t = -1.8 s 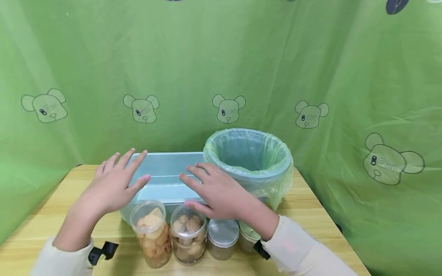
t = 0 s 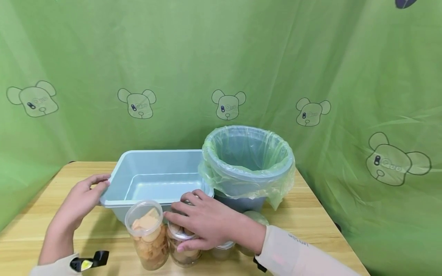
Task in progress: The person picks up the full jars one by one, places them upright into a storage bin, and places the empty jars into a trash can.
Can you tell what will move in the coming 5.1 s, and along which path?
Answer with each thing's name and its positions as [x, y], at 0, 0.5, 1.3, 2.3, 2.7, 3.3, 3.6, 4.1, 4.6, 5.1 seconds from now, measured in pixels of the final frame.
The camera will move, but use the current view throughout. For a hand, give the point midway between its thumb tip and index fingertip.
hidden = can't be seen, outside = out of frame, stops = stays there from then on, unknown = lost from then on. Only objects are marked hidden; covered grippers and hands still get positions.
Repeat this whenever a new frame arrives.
clear jar of brown cookies: [184, 237] [184, 237] [185, 235] [183, 216] [181, 208] [177, 179] [175, 169] [173, 163] [173, 170] [176, 177]
right hand: [182, 230] [183, 231] [183, 226] [177, 208] [172, 198] [169, 169] [166, 157] [165, 151] [166, 161] [169, 171]

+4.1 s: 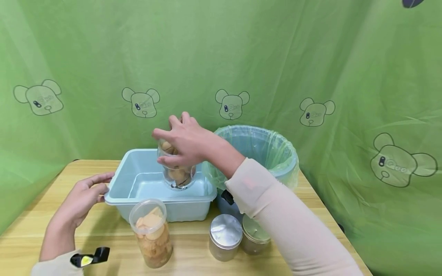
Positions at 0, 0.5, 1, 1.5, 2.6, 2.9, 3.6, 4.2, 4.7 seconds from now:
clear jar of brown cookies: [178, 162] [176, 169] [179, 176] [180, 183] stops
right hand: [169, 150] [169, 160] [172, 170] [174, 179] [175, 184] [175, 185] [175, 181] [174, 178] [164, 186]

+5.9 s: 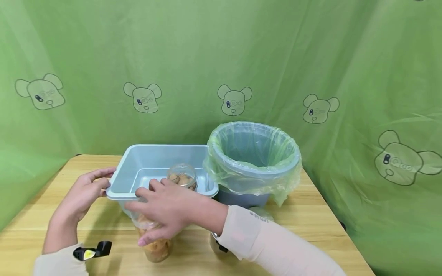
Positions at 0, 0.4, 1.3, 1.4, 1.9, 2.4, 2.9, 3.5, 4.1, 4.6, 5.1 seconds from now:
clear jar of orange crackers: [153, 232] [153, 232] [152, 230] [152, 230] [148, 230] [140, 223] [136, 192] [139, 160] [142, 157] [144, 167] [148, 174]
right hand: [144, 223] [145, 225] [144, 232] [144, 232] [141, 232] [133, 221] [126, 186] [132, 149] [136, 148] [140, 159] [143, 168]

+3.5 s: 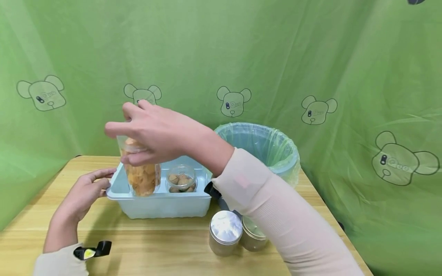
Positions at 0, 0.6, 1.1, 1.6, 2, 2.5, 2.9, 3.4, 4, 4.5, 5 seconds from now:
clear jar of orange crackers: [139, 160] [142, 157] [144, 167] [148, 174] [149, 177] stops
right hand: [132, 149] [137, 148] [140, 159] [144, 168] [146, 173] [146, 176] [146, 176] [146, 176] [148, 170] [157, 164] [177, 154]

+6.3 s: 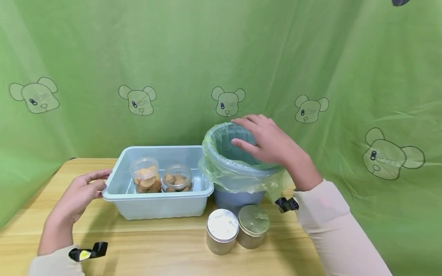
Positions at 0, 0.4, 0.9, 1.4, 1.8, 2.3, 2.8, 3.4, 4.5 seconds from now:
left hand: [121, 177] [122, 176] [122, 176] [122, 176] [122, 175] [120, 164] [152, 171] [195, 192] [243, 232]
right hand: [243, 132] [266, 127] [288, 133] [297, 139] [297, 142] stops

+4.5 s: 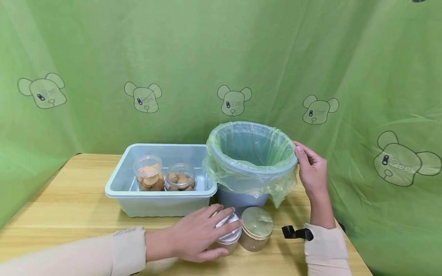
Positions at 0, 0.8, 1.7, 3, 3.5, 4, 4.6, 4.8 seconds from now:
empty jar with silver lid: [225, 233] [225, 232] [229, 241] [238, 200] [229, 172] [215, 149] [219, 127] [225, 124]
left hand: [246, 235] [248, 239] [249, 249] [259, 214] [251, 184] [238, 160] [242, 134] [247, 129]

